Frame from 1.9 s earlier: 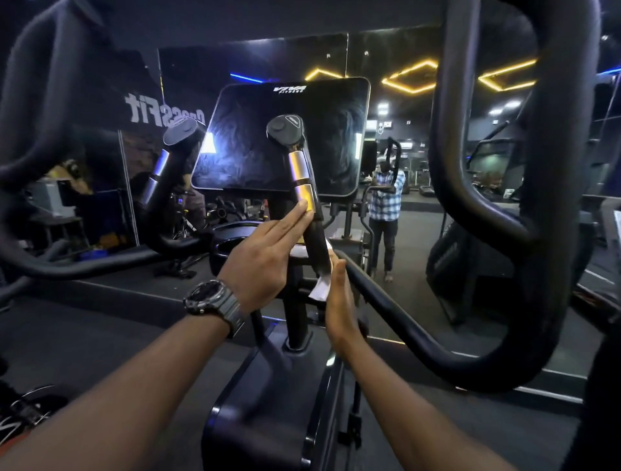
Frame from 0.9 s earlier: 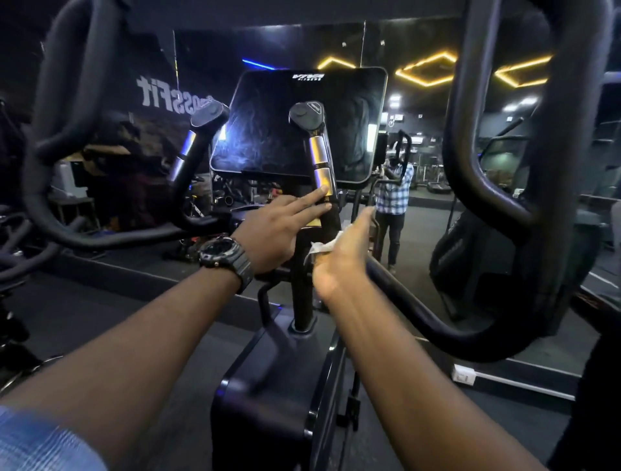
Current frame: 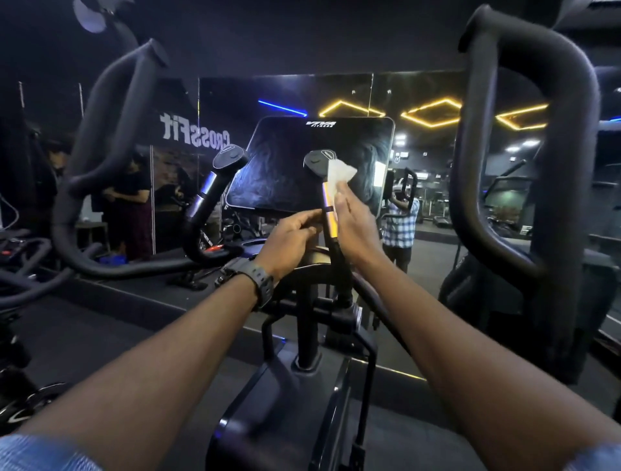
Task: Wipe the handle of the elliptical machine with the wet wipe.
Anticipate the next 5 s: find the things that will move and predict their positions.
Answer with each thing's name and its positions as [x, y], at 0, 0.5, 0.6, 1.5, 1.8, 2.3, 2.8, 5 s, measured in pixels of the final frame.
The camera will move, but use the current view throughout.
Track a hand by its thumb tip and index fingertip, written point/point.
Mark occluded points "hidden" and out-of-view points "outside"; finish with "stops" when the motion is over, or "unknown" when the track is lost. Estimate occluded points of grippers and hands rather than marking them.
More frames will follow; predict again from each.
white wet wipe: [339, 176] [277, 241] [275, 258] [270, 272] [274, 268] [290, 260] [278, 268] [236, 266]
left hand: [313, 233]/[326, 217] [273, 264]/[283, 266] [266, 278]/[267, 280] [249, 287]/[265, 269] [250, 286]/[266, 265] [252, 286]/[262, 268] [256, 285]/[262, 270] [221, 243]/[231, 238]
right hand: [339, 199]/[336, 187] [302, 270]/[285, 254] [295, 283]/[282, 271] [256, 296]/[274, 269] [260, 299]/[279, 268] [269, 295]/[301, 259] [250, 313]/[285, 259] [222, 310]/[235, 277]

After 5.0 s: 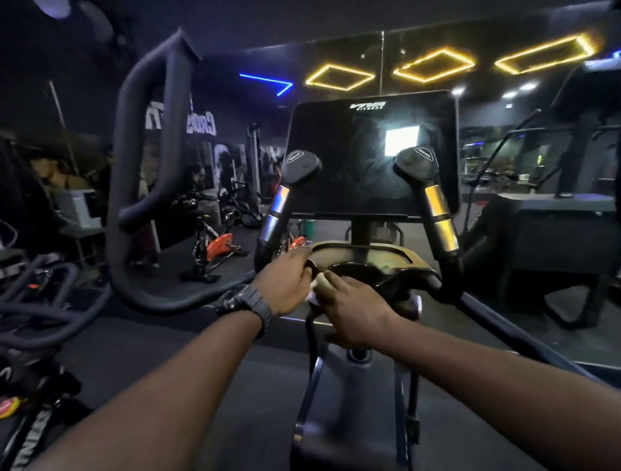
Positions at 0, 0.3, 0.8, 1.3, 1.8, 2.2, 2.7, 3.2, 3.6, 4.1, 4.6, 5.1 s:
white wet wipe: [318, 285] [308, 266] [299, 256] [285, 256] [284, 258] [348, 243] [351, 246] [424, 250] [386, 257] [364, 262] [331, 283] [325, 276]
left hand: [307, 266]/[311, 256] [285, 269]/[299, 248] [269, 256]/[271, 225] [274, 252]/[271, 224] [268, 253]/[272, 230] [270, 251]/[269, 230] [271, 252]/[267, 236] [270, 251]/[265, 237] [270, 251]/[265, 236] [271, 253]/[264, 239] stops
right hand: [318, 336]/[317, 296] [292, 306]/[303, 270] [276, 285]/[298, 260] [274, 284]/[281, 254] [265, 293]/[277, 264] [312, 253]/[335, 251] [316, 252]/[346, 251] [372, 250]/[413, 256] [388, 265]/[392, 268] [365, 259]/[360, 257] [345, 280]/[336, 281] [337, 283]/[327, 277]

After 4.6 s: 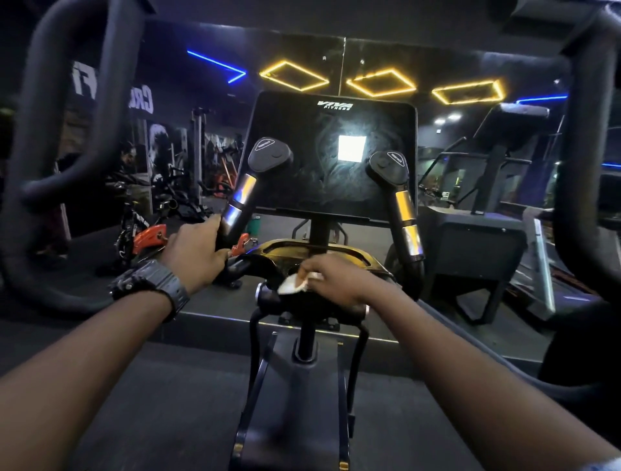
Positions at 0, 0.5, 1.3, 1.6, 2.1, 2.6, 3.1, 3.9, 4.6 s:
white wet wipe: [294, 284] [287, 276] [236, 250] [241, 264] [240, 271] [209, 247] [238, 208] [232, 196] [257, 154]
left hand: [230, 250]/[222, 236] [228, 251]/[224, 235] [227, 264]/[224, 246] [221, 255]/[228, 246] [207, 255]/[222, 251] [196, 260]/[208, 265] [207, 255]/[219, 242] [204, 207]/[222, 224] [226, 197]/[241, 209]
right hand: [309, 281]/[298, 282] [300, 284]/[288, 277] [238, 274]/[232, 264] [230, 281]/[236, 262] [205, 285]/[232, 262] [197, 255]/[206, 248] [239, 209]/[261, 188] [234, 218]/[228, 199] [257, 180]/[253, 147]

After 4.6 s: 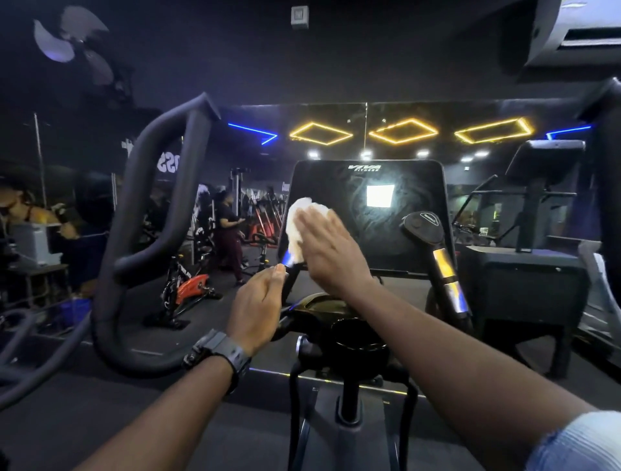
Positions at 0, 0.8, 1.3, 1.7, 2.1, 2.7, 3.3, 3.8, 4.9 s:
white wet wipe: [301, 223] [292, 305] [291, 293] [300, 257] [304, 257] [315, 226] [352, 243] [311, 272] [302, 253]
left hand: [278, 266]/[289, 275] [282, 268]/[282, 300] [292, 271]/[292, 300] [294, 282]/[286, 284] [292, 288]/[287, 283] [276, 292]/[276, 279] [282, 290]/[293, 245] [269, 295]/[288, 254] [271, 302]/[280, 252]
right hand: [301, 246]/[297, 218] [288, 312]/[272, 324] [283, 291]/[263, 292] [301, 258]/[288, 259] [302, 261]/[291, 266] [326, 242]/[308, 227] [366, 238]/[355, 235] [314, 267]/[320, 276] [304, 250]/[307, 246]

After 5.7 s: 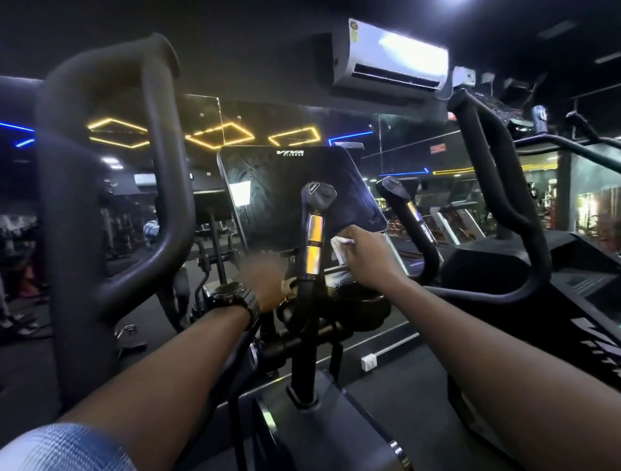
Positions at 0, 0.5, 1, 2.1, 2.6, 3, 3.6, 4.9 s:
white wet wipe: [341, 248] [331, 252] [326, 231] [274, 260] [279, 253] [284, 247] [290, 240] [369, 217]
left hand: [284, 278]/[274, 251] [284, 271]/[276, 245] [290, 265]/[285, 260] [267, 261]/[262, 254] [249, 253]/[249, 249] [246, 250]/[250, 247] [261, 254]/[261, 252] [283, 248]/[272, 249]
right hand: [346, 244]/[339, 243] [342, 258]/[331, 243] [318, 254]/[311, 229] [302, 243]/[296, 234] unknown

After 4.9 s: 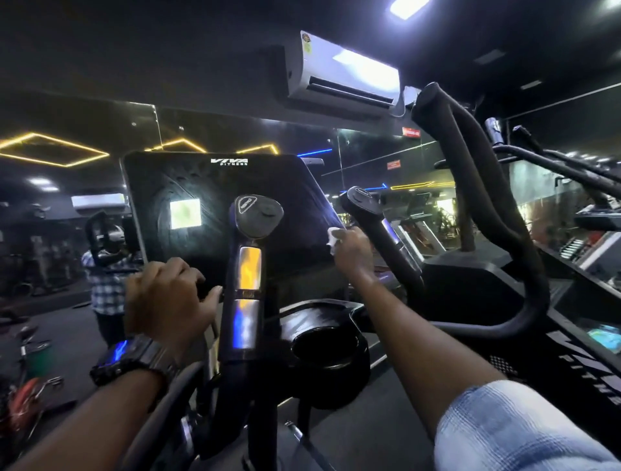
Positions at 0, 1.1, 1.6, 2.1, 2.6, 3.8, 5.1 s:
white wet wipe: [334, 239] [303, 226] [267, 207] [193, 197] [154, 185] [239, 160] [283, 167]
left hand: [214, 294]/[197, 295] [208, 234]/[197, 233] [135, 236]/[156, 205] [131, 230]/[143, 202] [128, 219]/[133, 198] [135, 186]/[132, 188] [145, 186]/[130, 186]
right hand: [339, 242]/[333, 242] [303, 226]/[300, 230] [269, 212]/[259, 207] [196, 191]/[189, 186] [156, 179]/[149, 181] [248, 165]/[241, 171] [290, 180]/[278, 171]

